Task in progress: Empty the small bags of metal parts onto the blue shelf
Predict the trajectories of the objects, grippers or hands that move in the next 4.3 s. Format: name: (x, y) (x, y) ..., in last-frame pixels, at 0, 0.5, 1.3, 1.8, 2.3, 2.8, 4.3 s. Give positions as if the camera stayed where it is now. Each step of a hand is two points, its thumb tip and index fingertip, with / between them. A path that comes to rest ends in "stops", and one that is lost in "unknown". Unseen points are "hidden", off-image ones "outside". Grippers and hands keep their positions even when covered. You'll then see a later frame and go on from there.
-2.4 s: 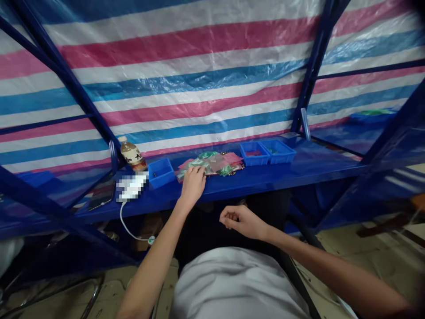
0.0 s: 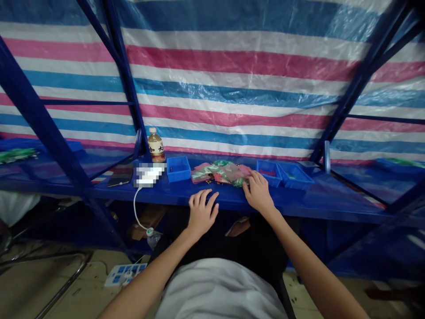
small pink plastic bag: (244, 171) (244, 172) (251, 175) (242, 184) (228, 197) (222, 194) (269, 172)
left hand: (216, 205)/(218, 193) (216, 205)/(218, 194) (216, 205)/(218, 194) (218, 201)/(217, 190) (229, 204)/(228, 210) (220, 203)/(227, 200) (229, 219)/(233, 213)
right hand: (244, 183)/(244, 178) (242, 182)/(242, 177) (249, 180)/(260, 168) (253, 181)/(261, 164) (237, 193)/(234, 180) (236, 201)/(226, 189) (245, 185)/(244, 177)

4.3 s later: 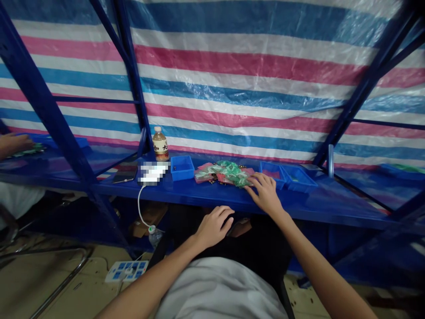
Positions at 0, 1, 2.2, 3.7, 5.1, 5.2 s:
small green plastic bag: (242, 180) (241, 183) (298, 173) (299, 179) stops
small green plastic bag: hidden hidden (241, 184) (238, 191) (232, 194) (232, 194)
left hand: (231, 219)/(236, 213) (231, 223)/(235, 219) (224, 214)/(232, 208) (217, 202)/(218, 193) (228, 199)/(226, 197) (228, 199)/(226, 197)
right hand: (247, 186)/(247, 178) (241, 187)/(240, 180) (303, 173)/(300, 170) (239, 192)/(240, 187) (234, 199)/(232, 195) (234, 198)/(232, 196)

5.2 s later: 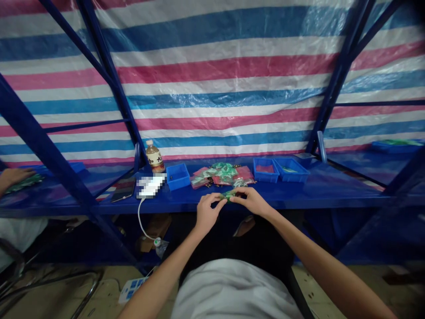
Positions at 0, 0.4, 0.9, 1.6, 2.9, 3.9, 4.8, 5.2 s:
small green plastic bag: (228, 195) (290, 157) (289, 162) (288, 169) (288, 169) (288, 169) hidden hidden
small green plastic bag: (238, 182) (238, 182) (238, 182) (238, 182) (234, 185) (225, 201) (289, 168) (287, 169)
right hand: (230, 199)/(229, 197) (288, 158)/(287, 153) (279, 166)/(278, 162) (238, 194)/(233, 186) (238, 184)/(235, 181) (226, 206)/(226, 203) (286, 168)/(285, 170) (252, 178)/(249, 175)

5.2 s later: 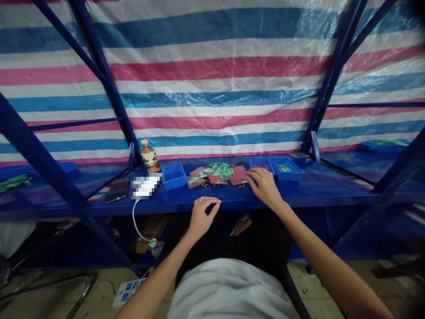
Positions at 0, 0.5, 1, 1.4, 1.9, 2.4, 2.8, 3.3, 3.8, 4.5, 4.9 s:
small green plastic bag: (224, 176) (222, 178) (216, 192) (222, 206) (224, 203) (223, 215) (249, 183) (283, 166) stops
small dark metal part: hidden hidden hidden hidden hidden hidden hidden (242, 187) (242, 187) (245, 186) (254, 183)
left hand: (219, 204)/(222, 204) (218, 205)/(221, 204) (213, 201)/(203, 186) (221, 206)/(223, 209) (225, 210)/(224, 208) (220, 210)/(222, 212) (216, 205)/(217, 199) (207, 201)/(212, 198) (210, 204)/(213, 199) stops
right hand: (248, 178)/(245, 174) (225, 183)/(224, 178) (230, 196)/(222, 196) (227, 209)/(227, 197) (229, 207)/(228, 206) (228, 214)/(225, 212) (253, 185)/(251, 179) (276, 167)/(280, 162) (252, 183)/(251, 175) (248, 186)/(248, 188) (257, 183)/(255, 182)

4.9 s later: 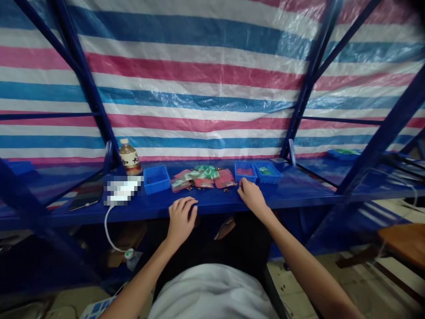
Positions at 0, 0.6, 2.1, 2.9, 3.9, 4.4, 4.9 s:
small dark metal part: (238, 186) (212, 219) (211, 214) (211, 216) (144, 176) hidden hidden
left hand: (195, 207)/(198, 203) (211, 222)/(212, 221) (208, 220)/(214, 218) (210, 219)/(211, 216) (162, 180)/(157, 173) (194, 198)/(193, 188) (194, 206)/(194, 196)
right hand: (241, 187)/(239, 186) (210, 220)/(212, 211) (212, 215)/(211, 213) (213, 216)/(213, 218) (212, 218)/(210, 222) (229, 191)/(227, 188) (231, 188)/(232, 191)

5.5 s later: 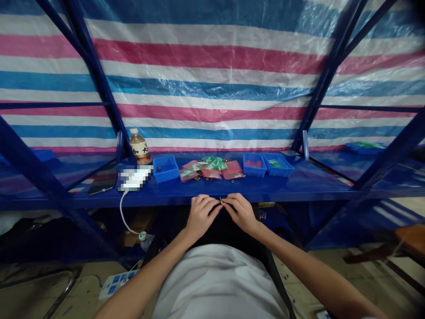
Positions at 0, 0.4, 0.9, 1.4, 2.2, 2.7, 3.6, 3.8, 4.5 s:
small dark metal part: (220, 200) (223, 203) (220, 202) (179, 170) hidden hidden hidden hidden hidden
small dark metal part: hidden hidden (233, 182) (233, 182) (233, 182) (236, 185) (220, 206) stops
left hand: (220, 207)/(220, 204) (222, 205)/(224, 203) (219, 204)/(217, 202) (180, 171)/(177, 171) (209, 204)/(214, 195) (208, 203)/(213, 194) (218, 211)/(218, 206) stops
right hand: (226, 206)/(221, 201) (226, 208)/(223, 206) (225, 206)/(221, 202) (232, 197)/(228, 193) (234, 190)/(230, 182) (238, 189)/(233, 186) (221, 206)/(218, 199) stops

